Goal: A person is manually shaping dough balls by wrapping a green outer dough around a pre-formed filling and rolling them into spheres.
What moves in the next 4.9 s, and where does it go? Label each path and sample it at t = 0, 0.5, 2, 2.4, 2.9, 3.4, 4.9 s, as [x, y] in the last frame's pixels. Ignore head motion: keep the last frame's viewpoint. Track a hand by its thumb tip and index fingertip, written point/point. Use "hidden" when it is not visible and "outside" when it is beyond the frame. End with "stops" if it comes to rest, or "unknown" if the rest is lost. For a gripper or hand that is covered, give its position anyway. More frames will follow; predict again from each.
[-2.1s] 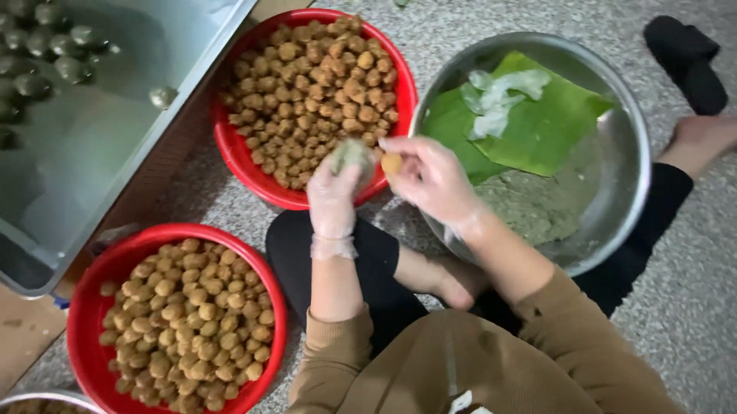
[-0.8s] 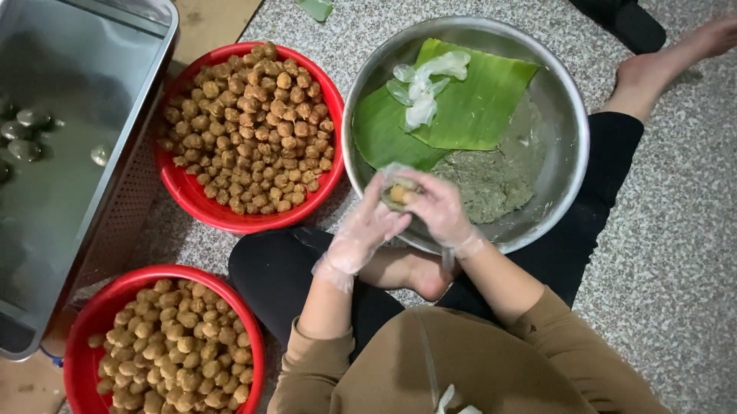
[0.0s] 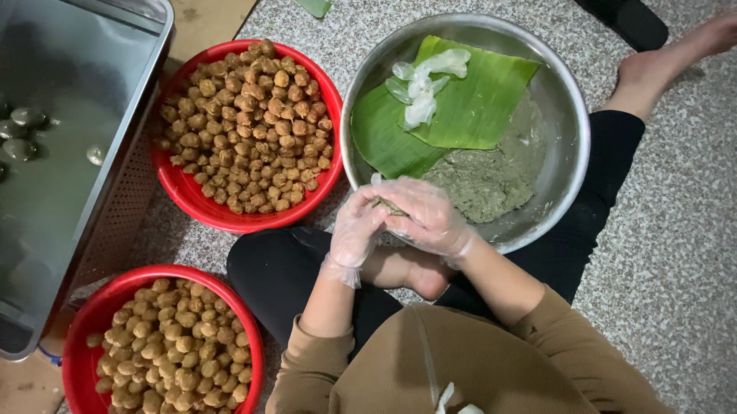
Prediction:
green dough ball: [389, 206] [399, 205] [389, 201] [396, 224] [401, 223] [405, 214] [409, 210]
left hand: [390, 206]/[392, 193] [396, 213]/[400, 187] [387, 199]/[398, 188] [390, 202]/[420, 216] [385, 214]/[418, 218] [396, 212]/[411, 203] [401, 216]/[401, 198]
right hand: [379, 223]/[375, 189] [388, 216]/[399, 193] [415, 210]/[413, 174] [387, 252]/[387, 205] [383, 249]/[387, 207] [392, 232]/[394, 195] [399, 222]/[401, 192]

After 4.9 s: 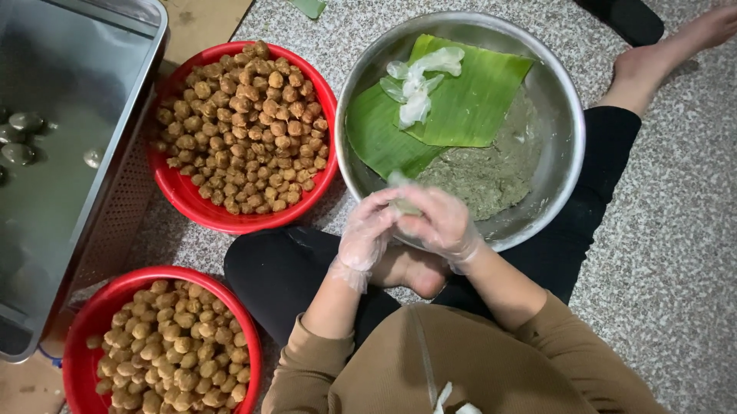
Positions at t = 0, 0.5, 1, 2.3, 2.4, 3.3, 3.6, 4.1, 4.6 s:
green dough ball: [404, 208] [399, 210] [400, 205] hidden hidden hidden [111, 201] [103, 197] [96, 192]
left hand: [396, 215]/[397, 196] [386, 205]/[390, 191] [395, 212]/[396, 199] [371, 182]/[387, 171] [362, 177]/[385, 171] [359, 181]/[371, 172] [111, 186]/[108, 185] [66, 166]/[25, 163] [347, 167]/[370, 166]
right hand: [393, 220]/[395, 190] [396, 225]/[398, 203] [402, 215]/[407, 202] [379, 149]/[369, 114] [344, 163]/[374, 113] [345, 225]/[343, 154] [416, 190]/[421, 153] [417, 199]/[384, 184] [400, 204]/[397, 186]

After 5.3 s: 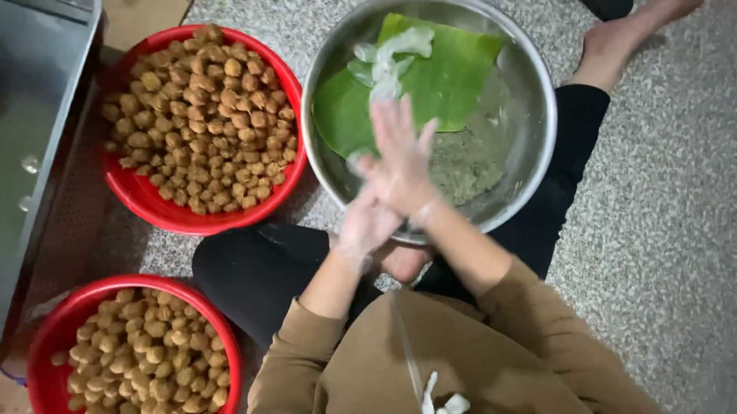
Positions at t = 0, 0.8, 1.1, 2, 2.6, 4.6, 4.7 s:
green dough ball: [372, 179] [372, 184] [371, 180] hidden hidden [192, 177] [194, 177]
left hand: [352, 164]/[381, 156] [364, 165]/[367, 158] [367, 166]/[372, 165] [378, 174]/[393, 163] [392, 169]/[410, 166] [223, 173]/[199, 170] [214, 174]/[197, 169]
right hand: [349, 164]/[366, 107] [393, 206]/[399, 200] [396, 205]/[391, 198] [341, 190]/[354, 122] [333, 214]/[342, 149] [246, 164]/[247, 169] [240, 173]/[248, 179]

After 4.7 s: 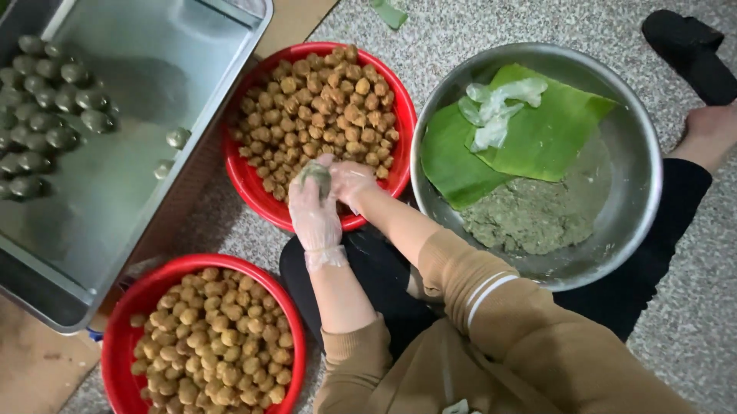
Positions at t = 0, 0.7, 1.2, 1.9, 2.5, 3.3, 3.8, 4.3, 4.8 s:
green dough ball: [316, 178] [443, 186] [480, 221] [481, 231] [497, 233] [485, 224] [499, 237] [497, 236] [510, 234]
left hand: [334, 179]/[319, 172] [460, 200]/[448, 161] [469, 220]/[463, 189] [470, 223]/[473, 213] [489, 224]/[497, 219] [473, 227]/[488, 218] [486, 229]/[496, 234] [485, 239]/[489, 220] [508, 251]/[514, 210]
right hand: [331, 179]/[335, 187] [454, 202]/[451, 178] [482, 233]/[479, 204] [481, 253]/[490, 220] [488, 247]/[494, 223] [520, 227]/[521, 221] [500, 229]/[502, 226] [493, 252]/[500, 224] [501, 246]/[507, 219]

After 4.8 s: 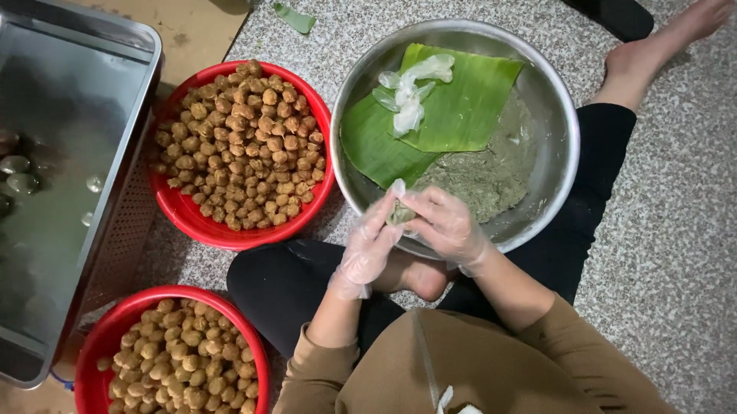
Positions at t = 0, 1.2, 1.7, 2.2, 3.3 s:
left hand: [404, 229]/[395, 189] [383, 203]/[395, 189] [388, 208]/[393, 193] stops
right hand: [401, 225]/[397, 198] [389, 225]/[383, 195] [390, 218]/[387, 192] [384, 219]/[387, 190] [391, 210]/[388, 197]

